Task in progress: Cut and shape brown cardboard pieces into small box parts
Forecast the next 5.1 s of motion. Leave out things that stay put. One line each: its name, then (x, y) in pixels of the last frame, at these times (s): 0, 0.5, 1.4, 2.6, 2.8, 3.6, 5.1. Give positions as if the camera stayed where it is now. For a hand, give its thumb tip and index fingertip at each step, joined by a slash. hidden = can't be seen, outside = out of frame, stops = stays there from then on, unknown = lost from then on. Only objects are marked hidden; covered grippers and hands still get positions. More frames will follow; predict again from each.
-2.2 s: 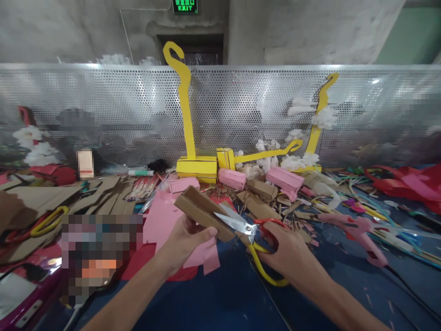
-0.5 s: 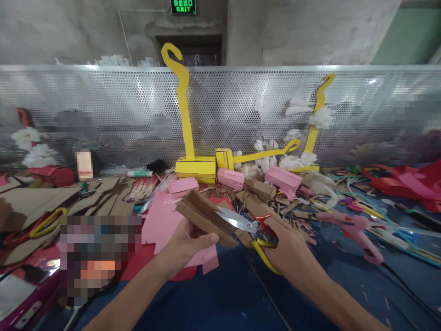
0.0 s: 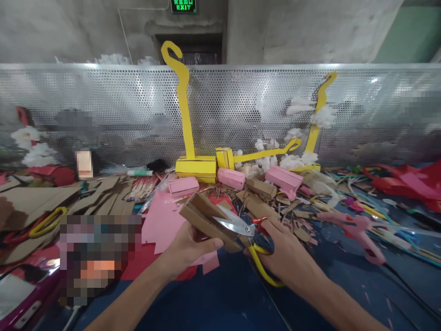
folded brown cardboard box piece: (210, 222) (210, 224) (214, 229) (219, 232) (219, 233) (220, 235) (206, 228)
left hand: (223, 242)/(222, 221) (225, 246)/(224, 222) (229, 254)/(229, 228) (225, 241)/(222, 220) (224, 242)/(222, 223) (223, 243)/(223, 223) (199, 215)/(209, 213)
right hand: (250, 244)/(257, 236) (255, 239)/(259, 236) (256, 242)/(259, 239) (261, 243)/(256, 233) (258, 246)/(252, 235) (259, 243)/(255, 237) (251, 237)/(261, 231)

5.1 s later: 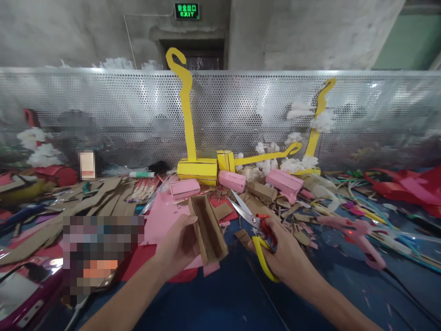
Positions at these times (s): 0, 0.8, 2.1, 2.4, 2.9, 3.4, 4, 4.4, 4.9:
folded brown cardboard box piece: (207, 230) (196, 222) (206, 217) (203, 214) (199, 208) stops
scissors with red and yellow handles: (258, 231) (254, 232) (253, 232) (253, 232) (247, 252) (246, 253) (247, 253) (247, 252) (246, 256)
left hand: (200, 216)/(210, 215) (190, 209)/(207, 205) (197, 211)/(202, 204) (198, 209)/(202, 205) (197, 211)/(200, 207) (195, 212)/(196, 208) (194, 211)/(198, 208) (196, 213)/(199, 208) (199, 218)/(203, 211)
right hand: (252, 239)/(261, 234) (251, 242)/(258, 237) (249, 244)/(257, 238) (250, 242)/(258, 240) (243, 270)/(253, 259) (242, 275)/(256, 261) (242, 271)/(261, 263) (247, 274)/(256, 260) (242, 284)/(255, 263)

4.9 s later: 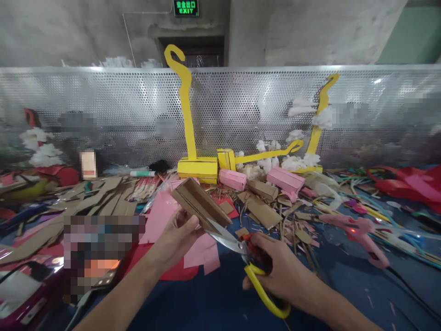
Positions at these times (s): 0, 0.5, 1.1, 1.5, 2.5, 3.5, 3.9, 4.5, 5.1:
folded brown cardboard box piece: (200, 206) (200, 207) (200, 206) (206, 209) (208, 214) (218, 221) (217, 223) (218, 223) (221, 229)
left hand: (198, 217)/(202, 209) (197, 216)/(201, 209) (200, 216)/(205, 209) (205, 225)/(208, 216) (207, 225)/(211, 216) (218, 237)/(217, 219) (217, 238)/(217, 220) (219, 238)/(220, 221) (223, 246)/(226, 236)
right hand: (243, 282)/(256, 261) (239, 272)/(263, 263) (245, 272)/(253, 253) (242, 276)/(255, 260) (240, 267)/(269, 263) (237, 268)/(261, 264) (237, 268)/(265, 264) (242, 273)/(258, 260) (238, 275)/(264, 265)

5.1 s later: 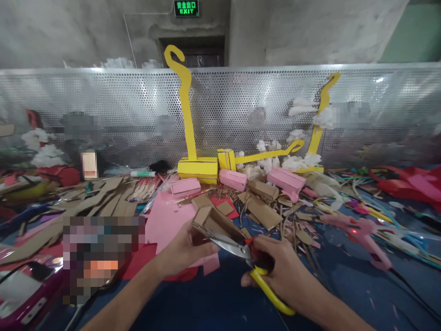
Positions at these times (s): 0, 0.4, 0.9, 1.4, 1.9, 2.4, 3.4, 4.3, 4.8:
folded brown cardboard box piece: (220, 230) (222, 232) (217, 229) (202, 231) (210, 226) (210, 224) (206, 213) (200, 213) (201, 214)
scissors with red and yellow handles: (249, 258) (250, 260) (262, 240) (259, 235) (269, 225) (270, 226) (270, 224) (260, 229) (257, 231)
left hand: (223, 247)/(226, 237) (224, 249)/(226, 238) (211, 225)/(214, 213) (197, 216)/(218, 220) (190, 207)/(217, 216) (186, 207)/(209, 216) (199, 209)/(199, 216) (200, 212)/(196, 214) (201, 213)/(198, 219)
right hand: (237, 276)/(264, 267) (234, 277)/(266, 270) (254, 246)/(265, 247) (250, 241)/(263, 241) (273, 228)/(274, 220) (282, 229)/(275, 223) (267, 230)/(273, 225) (272, 239)/(264, 225) (270, 239)/(264, 228)

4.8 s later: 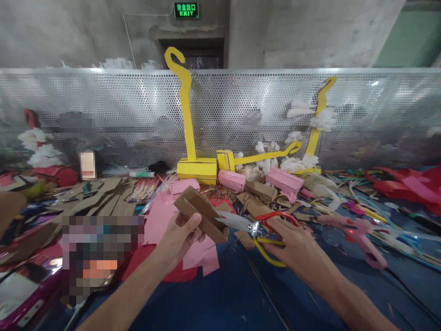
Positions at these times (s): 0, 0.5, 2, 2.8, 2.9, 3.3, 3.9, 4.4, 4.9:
folded brown cardboard box piece: (201, 214) (200, 212) (196, 210) stops
left hand: (201, 213)/(197, 220) (197, 213)/(195, 221) (193, 210)/(190, 214) (194, 210)/(190, 213) (195, 211)/(191, 214) (195, 211)/(190, 213) (195, 210)/(189, 213) (195, 210)/(190, 212) (184, 197)/(192, 197)

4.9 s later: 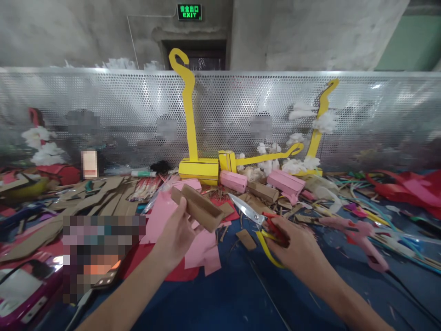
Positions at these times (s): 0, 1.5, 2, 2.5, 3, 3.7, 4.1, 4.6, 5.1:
folded brown cardboard box piece: (197, 208) (200, 210) (199, 210) (201, 212) (202, 213) (209, 220) (209, 220) (210, 223) (213, 227)
scissors with red and yellow handles: (263, 226) (251, 242) (251, 239) (250, 243) (251, 244) (251, 241) (251, 240) (254, 242) (254, 243)
left hand: (186, 197)/(195, 197) (202, 214)/(206, 206) (202, 213)/(204, 197) (206, 219)/(209, 202) (206, 220)/(209, 209) (214, 230)/(217, 217) (214, 229)/(216, 216) (218, 236)/(219, 219) (222, 244)/(223, 225)
right hand: (270, 235)/(268, 231) (255, 257)/(256, 244) (254, 256)/(258, 245) (250, 263)/(256, 246) (251, 260)/(263, 255) (251, 258)/(257, 245) (250, 255)/(262, 250) (252, 257)/(256, 236) (250, 259)/(259, 244)

